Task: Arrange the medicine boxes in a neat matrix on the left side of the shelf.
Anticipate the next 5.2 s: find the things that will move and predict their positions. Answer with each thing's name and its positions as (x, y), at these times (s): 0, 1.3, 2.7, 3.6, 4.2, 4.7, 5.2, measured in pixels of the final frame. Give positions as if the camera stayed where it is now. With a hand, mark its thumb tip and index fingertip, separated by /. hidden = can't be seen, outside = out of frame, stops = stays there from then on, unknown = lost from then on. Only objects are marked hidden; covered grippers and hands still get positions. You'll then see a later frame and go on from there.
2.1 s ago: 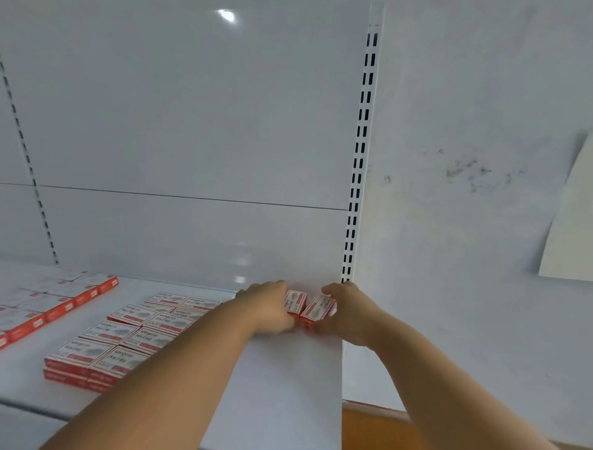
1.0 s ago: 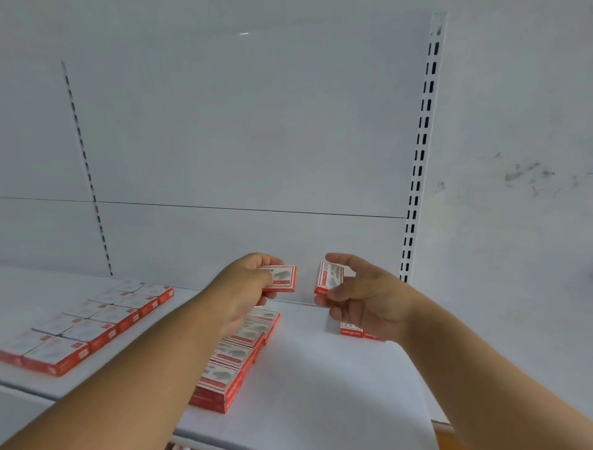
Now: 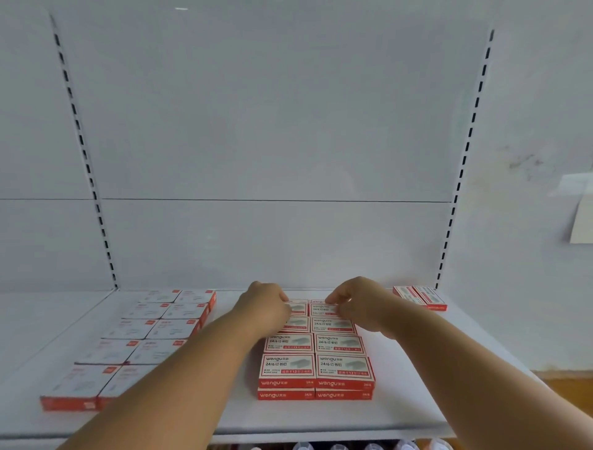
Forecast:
small red and white box: (409, 296) (413, 296) (293, 291) (292, 297) stops
small red and white box: (431, 298) (432, 296) (329, 294) stops
small red and white box: (344, 367) (344, 367) (344, 367) (359, 383) (358, 372) (343, 369) (343, 369)
left hand: (289, 301)/(290, 304) (420, 308)/(403, 277) (289, 285)/(298, 285) (273, 318)/(284, 306) (291, 331)/(283, 308) (263, 297)/(267, 302) (276, 302)/(301, 312)
right hand: (339, 304)/(324, 301) (432, 310)/(416, 277) (336, 291)/(327, 293) (339, 357)/(341, 329) (339, 378)/(348, 312) (365, 287)/(338, 299) (350, 292)/(334, 306)

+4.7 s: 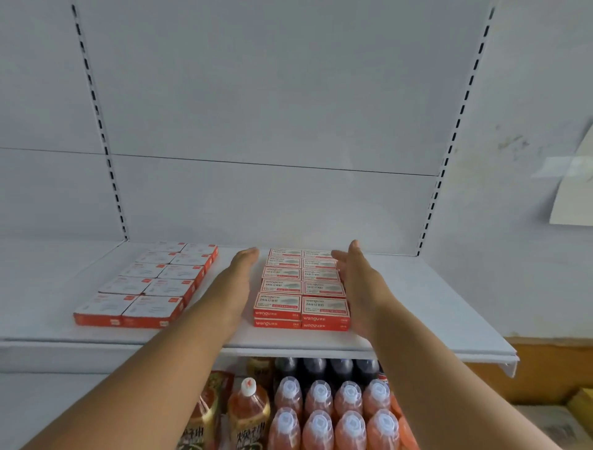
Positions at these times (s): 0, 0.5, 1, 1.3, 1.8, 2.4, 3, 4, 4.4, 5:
left hand: (261, 246)/(264, 253) (272, 252)/(294, 263) (272, 246)/(297, 263) (267, 237)/(277, 247) (280, 236)/(288, 247) (305, 317)/(312, 280) (280, 319)/(285, 286) (280, 316)/(283, 287) (269, 313)/(275, 290) (253, 274)/(249, 288)
right hand: (350, 242)/(326, 254) (337, 244)/(322, 259) (337, 242)/(318, 268) (351, 227)/(332, 249) (333, 233)/(313, 259) (314, 321)/(314, 296) (329, 325)/(332, 302) (330, 312)/(332, 306) (341, 321)/(338, 308) (352, 278)/(357, 295)

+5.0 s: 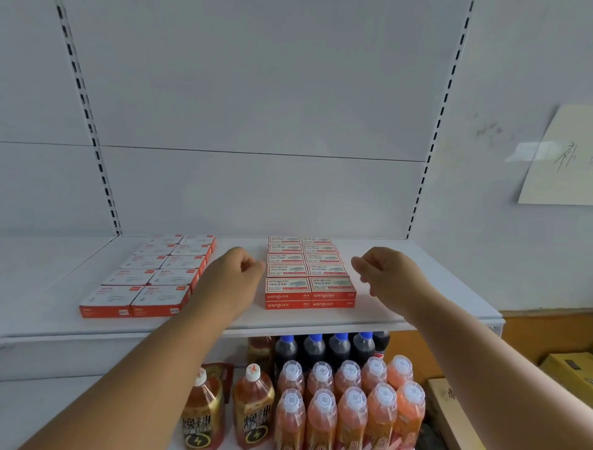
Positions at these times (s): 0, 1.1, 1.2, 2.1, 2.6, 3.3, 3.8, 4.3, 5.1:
left hand: (259, 258)/(257, 272) (278, 249)/(269, 256) (291, 251)/(289, 239) (302, 245)/(298, 229) (292, 239)/(293, 221) (300, 291)/(305, 252) (280, 296)/(288, 269) (270, 254)/(269, 245) (267, 227)/(287, 244)
right hand: (354, 258)/(359, 274) (336, 253)/(350, 265) (329, 254)/(333, 242) (312, 243)/(311, 247) (321, 240)/(318, 224) (320, 297)/(308, 266) (338, 301)/(331, 282) (355, 250)/(354, 248) (349, 224)/(334, 241)

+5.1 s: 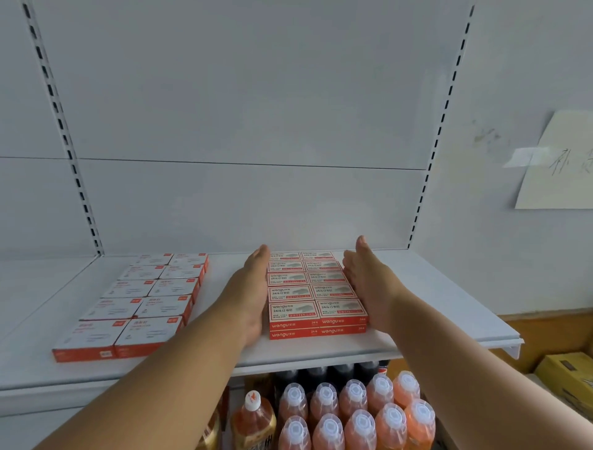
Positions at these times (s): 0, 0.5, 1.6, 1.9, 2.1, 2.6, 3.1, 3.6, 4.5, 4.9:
left hand: (266, 246)/(288, 263) (265, 238)/(294, 259) (284, 236)/(291, 246) (288, 245)/(296, 248) (289, 248)/(296, 248) (290, 249)/(296, 248) (273, 249)/(278, 254) (273, 246)/(273, 252) (270, 252)/(258, 273) (274, 250)/(261, 273)
right hand: (355, 240)/(337, 257) (341, 231)/(328, 259) (331, 223)/(319, 239) (317, 247)/(311, 253) (313, 249)/(309, 255) (311, 249)/(310, 254) (325, 250)/(327, 261) (327, 247)/(326, 261) (328, 251)/(340, 275) (328, 251)/(340, 274)

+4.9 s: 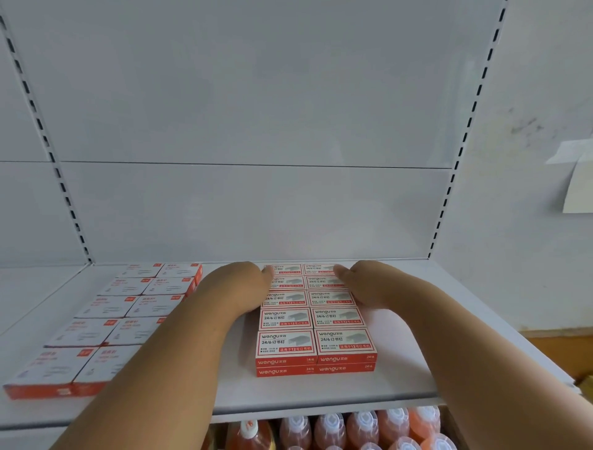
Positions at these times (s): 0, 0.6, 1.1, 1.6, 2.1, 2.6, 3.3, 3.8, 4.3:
left hand: (272, 262)/(258, 287) (276, 276)/(262, 301) (275, 281)/(261, 304) (275, 287)/(262, 310) (275, 294)/(263, 322) (275, 307)/(258, 333) (275, 325)/(255, 347) (290, 357)/(291, 323) (295, 361)/(301, 319)
right hand: (334, 264)/(348, 289) (336, 270)/(349, 297) (340, 279)/(356, 305) (339, 283)/(357, 310) (340, 292)/(360, 319) (349, 304)/(359, 317) (352, 313)/(378, 335) (339, 357)/(337, 327) (339, 364)/(333, 322)

